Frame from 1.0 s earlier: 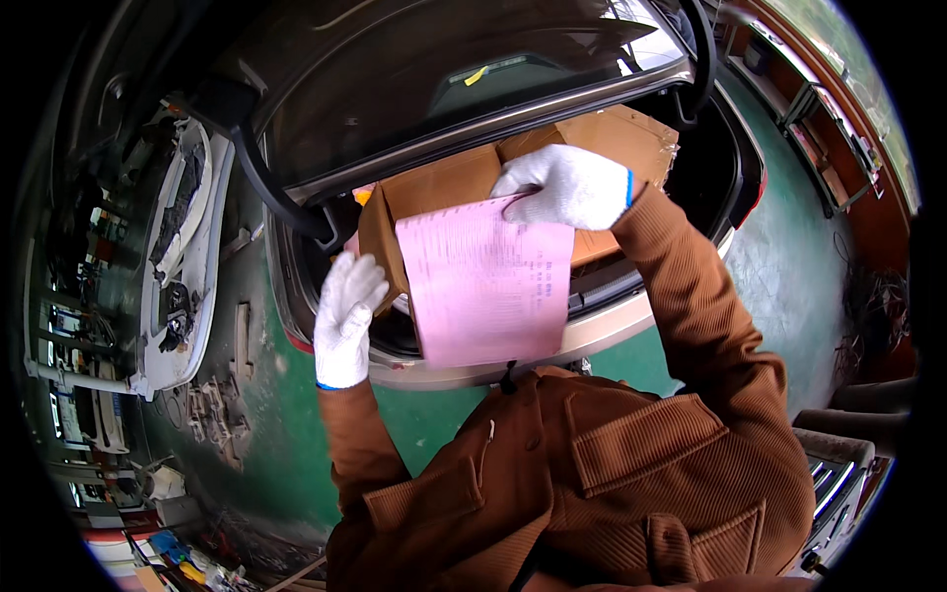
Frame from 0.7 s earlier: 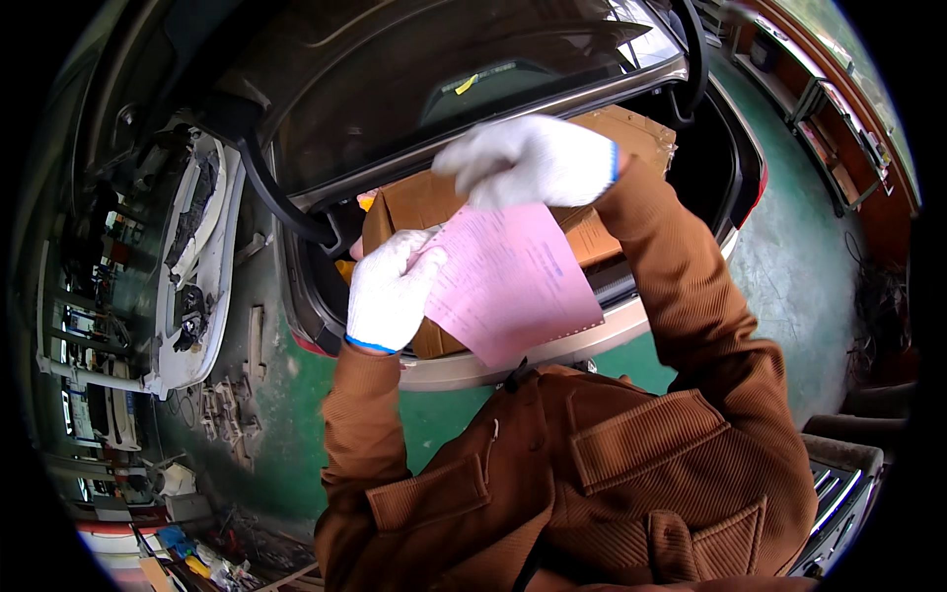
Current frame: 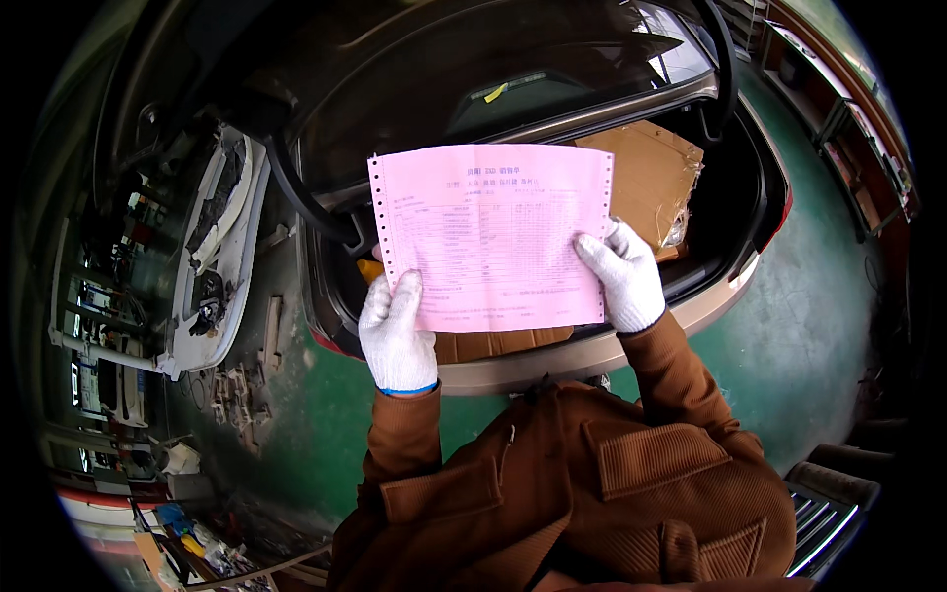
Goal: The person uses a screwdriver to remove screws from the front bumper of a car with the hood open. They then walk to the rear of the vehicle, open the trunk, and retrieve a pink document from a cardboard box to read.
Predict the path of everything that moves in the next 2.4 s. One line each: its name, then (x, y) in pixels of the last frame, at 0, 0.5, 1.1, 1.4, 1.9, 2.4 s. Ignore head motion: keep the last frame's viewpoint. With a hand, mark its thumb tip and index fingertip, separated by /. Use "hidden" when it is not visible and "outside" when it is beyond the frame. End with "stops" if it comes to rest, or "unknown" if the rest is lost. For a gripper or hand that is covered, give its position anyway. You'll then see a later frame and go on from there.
pink paper document: (493, 238) (494, 265) (500, 256) (505, 268) (505, 267) (493, 272)
left hand: (409, 283)/(410, 267) (407, 300)/(414, 286) (404, 288)/(412, 283) (405, 284)/(412, 288) (413, 289)/(418, 275) (422, 296)/(431, 288)

